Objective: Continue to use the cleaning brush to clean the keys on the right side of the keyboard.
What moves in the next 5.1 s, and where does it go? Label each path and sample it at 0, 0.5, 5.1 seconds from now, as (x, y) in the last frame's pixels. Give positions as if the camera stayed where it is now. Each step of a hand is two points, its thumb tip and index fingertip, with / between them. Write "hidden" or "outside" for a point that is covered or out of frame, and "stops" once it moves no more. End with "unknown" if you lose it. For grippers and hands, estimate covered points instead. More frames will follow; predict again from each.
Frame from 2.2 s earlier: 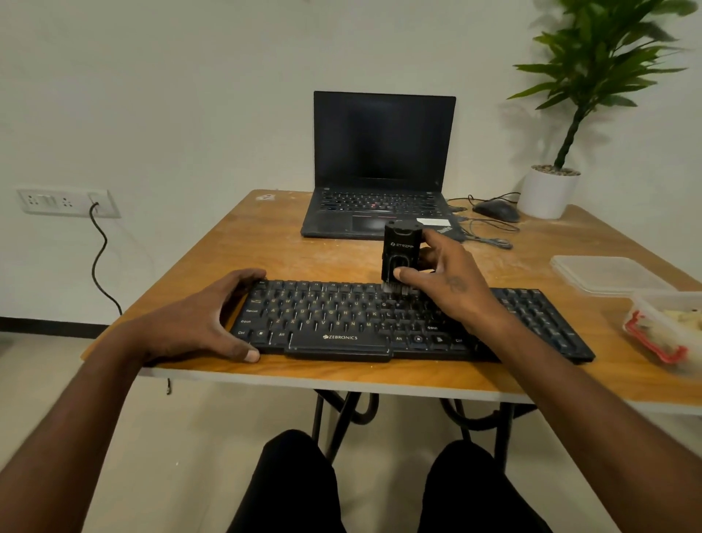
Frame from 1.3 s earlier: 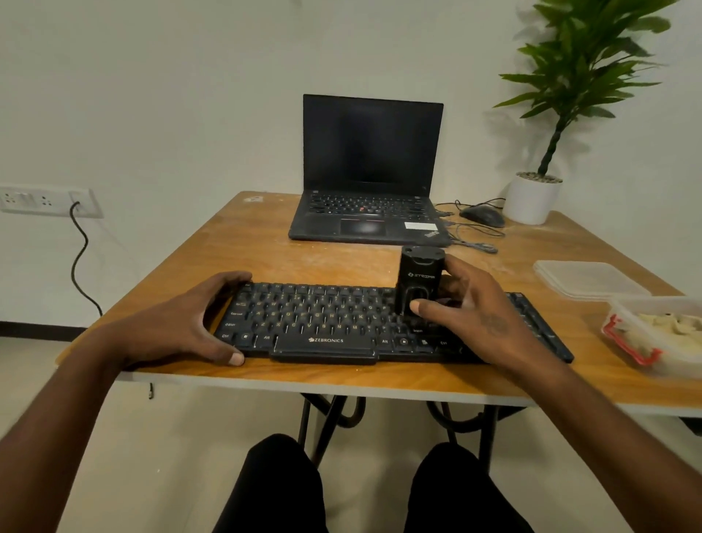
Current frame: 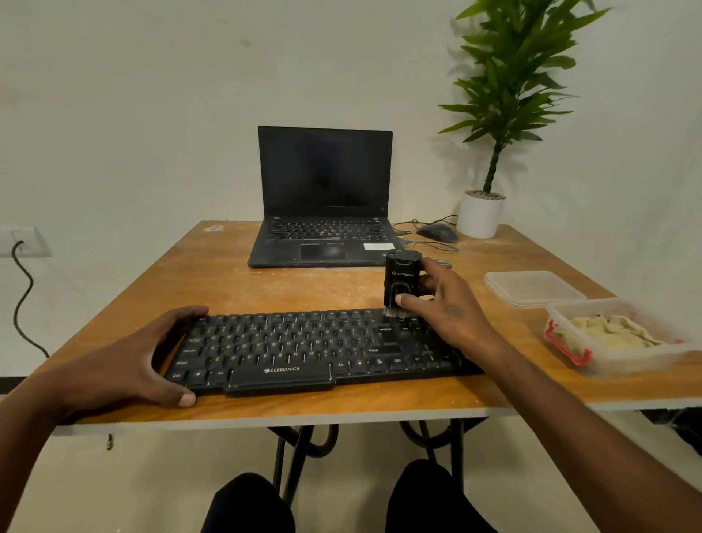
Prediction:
black cleaning brush: (401, 281) (404, 300) (435, 332)
left hand: (184, 408)/(208, 310) (185, 408)/(208, 312) (176, 421)/(209, 326)
right hand: (397, 295)/(403, 253) (405, 316)/(401, 276) (425, 356)/(432, 306)

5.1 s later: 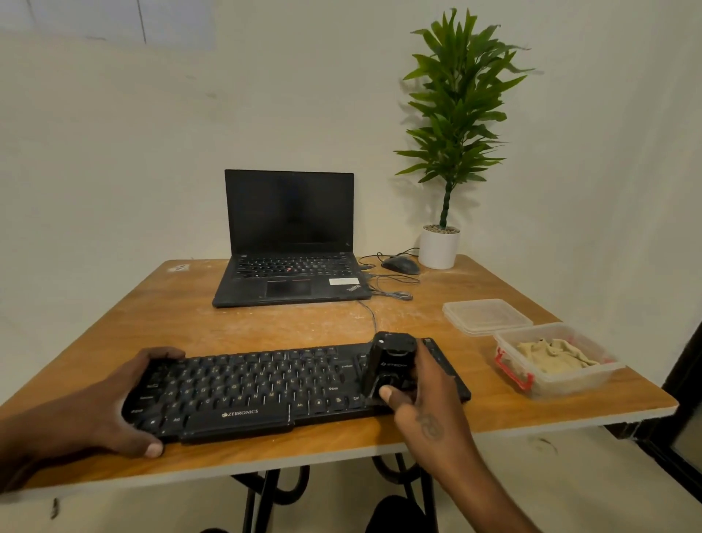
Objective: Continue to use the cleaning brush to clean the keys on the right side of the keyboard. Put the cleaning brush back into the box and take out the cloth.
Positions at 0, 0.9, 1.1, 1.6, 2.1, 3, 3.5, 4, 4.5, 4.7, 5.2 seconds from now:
black cleaning brush: (389, 366) (358, 310) (361, 315) (373, 326) (371, 328) (382, 333) (384, 331) (389, 330) (387, 331) (386, 331) (457, 321)
left hand: (128, 477)/(169, 371) (318, 312)/(315, 277) (321, 325)/(323, 295) (332, 327)/(330, 296) (329, 328)/(329, 302) (359, 347)/(344, 320) (365, 352)/(342, 318) (365, 344)/(352, 323) (358, 334)/(342, 309) (360, 331)/(343, 305) (438, 325)/(424, 301)
right hand: (382, 390)/(386, 341) (341, 304)/(380, 284) (338, 306)/(393, 290) (352, 314)/(408, 303) (365, 313)/(413, 304) (371, 323)/(415, 309) (366, 331)/(415, 305) (378, 321)/(424, 309) (393, 312)/(422, 309) (402, 312)/(416, 311) (465, 304)/(480, 300)

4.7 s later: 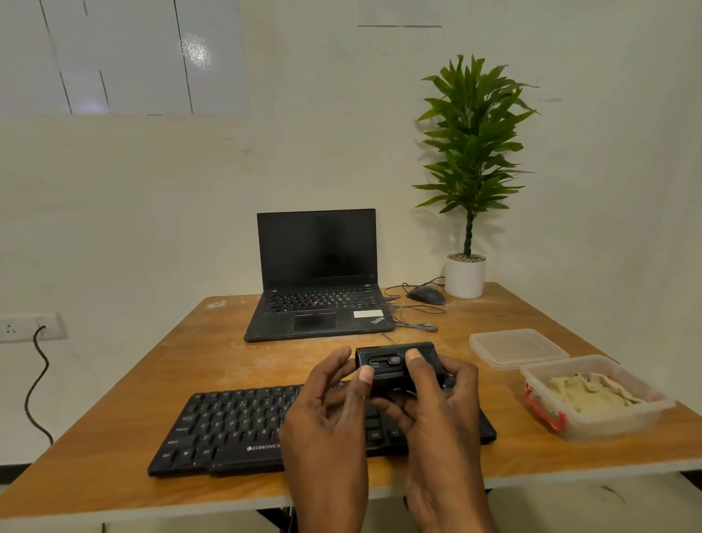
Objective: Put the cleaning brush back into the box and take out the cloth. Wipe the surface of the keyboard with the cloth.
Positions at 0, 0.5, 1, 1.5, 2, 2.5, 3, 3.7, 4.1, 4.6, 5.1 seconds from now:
black cleaning brush: (398, 367) (463, 357) (688, 445) (635, 447) (616, 434) stops
beige cloth: (591, 392) (591, 392) (591, 392) (591, 392) (591, 392) (582, 380) (572, 382) (582, 310) (538, 316) (480, 336) (415, 333)
left hand: (370, 368)/(354, 343) (446, 362)/(432, 338) (692, 452)/(658, 423) (644, 459)/(620, 444) (626, 439)/(609, 434) (572, 377)/(562, 363) (560, 393)/(540, 369) (560, 312)/(523, 295) (517, 307)/(535, 313) (447, 301)/(484, 309) (427, 327)/(413, 307)
right hand: (411, 349)/(427, 348) (472, 341)/(491, 336) (696, 425)/outside (650, 438)/(652, 430) (637, 420)/(643, 414) (605, 355)/(608, 353) (600, 358)/(595, 355) (580, 272)/(584, 265) (565, 270)/(563, 252) (483, 347)/(465, 327) (443, 333)/(442, 307)

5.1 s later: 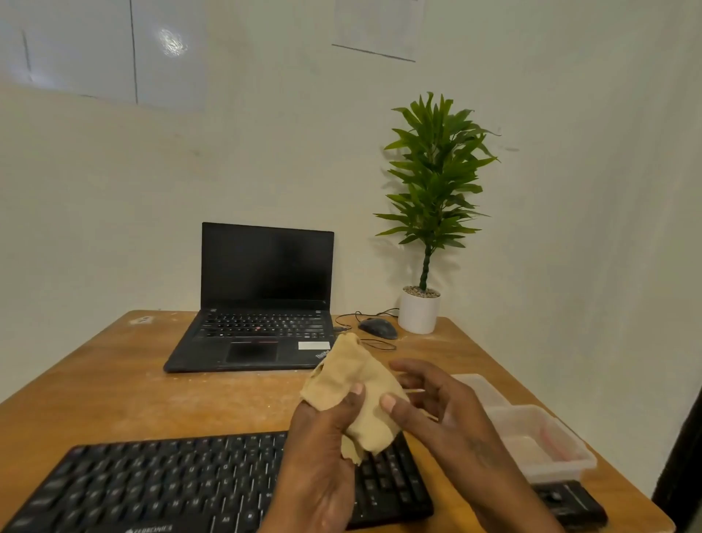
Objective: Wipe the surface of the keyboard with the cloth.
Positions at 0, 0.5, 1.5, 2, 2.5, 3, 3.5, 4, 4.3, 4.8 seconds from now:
beige cloth: (353, 393) (129, 410) (153, 434) (102, 453) (99, 420) (103, 403) (81, 405) (110, 388) (118, 407) (145, 423)
left hand: (368, 385)/(356, 356) (162, 405)/(145, 382) (127, 431)/(125, 451) (61, 452)/(68, 466) (100, 413)/(83, 428) (118, 407)/(105, 378) (92, 385)/(71, 379) (120, 393)/(153, 365) (82, 425)/(153, 400) (107, 435)/(165, 416)
right hand: (383, 399)/(385, 365) (328, 497)/(346, 387) outside/(344, 419) outside/(342, 430) outside/(345, 427) outside/(344, 425) outside/(343, 426) outside/(340, 430) outside/(342, 431) outside/(342, 426)

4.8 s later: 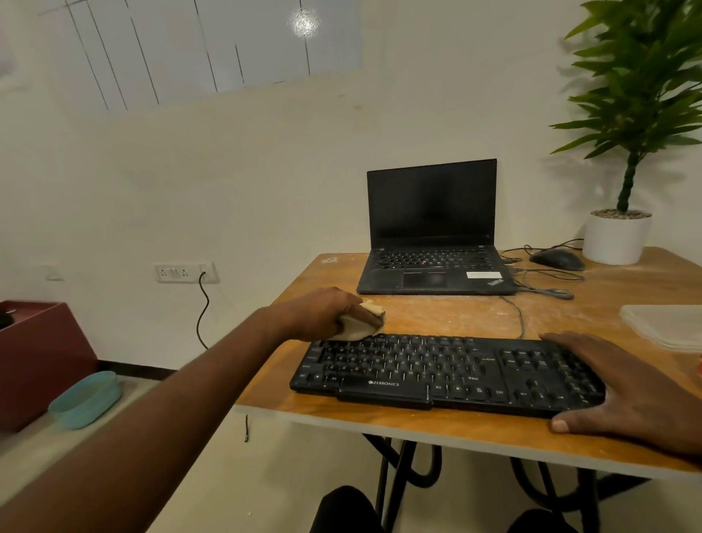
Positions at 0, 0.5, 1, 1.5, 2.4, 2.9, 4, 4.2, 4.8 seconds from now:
beige cloth: (359, 321) (360, 323) (340, 326) (332, 328) (361, 326) (346, 327) (326, 343) (347, 347) (356, 350)
left hand: (339, 324)/(374, 316) (341, 334)/(380, 323) (321, 339)/(358, 325) (314, 344)/(350, 327) (351, 338)/(372, 294) (345, 333)/(345, 303) (314, 342)/(328, 332) (336, 343)/(354, 333) (343, 341)/(362, 332)

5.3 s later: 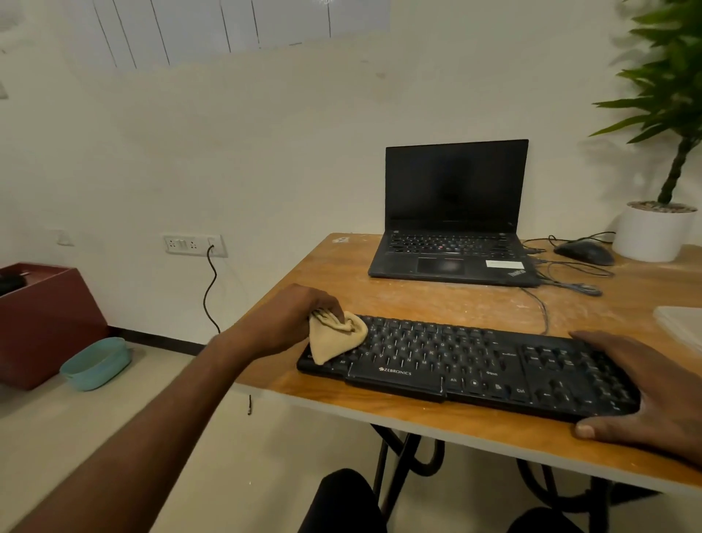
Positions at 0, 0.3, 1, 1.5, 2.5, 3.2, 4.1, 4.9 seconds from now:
beige cloth: (335, 335) (368, 342) (340, 354) (357, 362) (303, 369) (310, 362) (364, 349) (338, 325)
left hand: (322, 327)/(343, 322) (354, 334)/(375, 327) (324, 345)/(349, 342) (343, 354)/(366, 345) (290, 363)/(315, 353) (294, 349)/(321, 345) (347, 332)/(374, 328) (323, 315)/(342, 312)

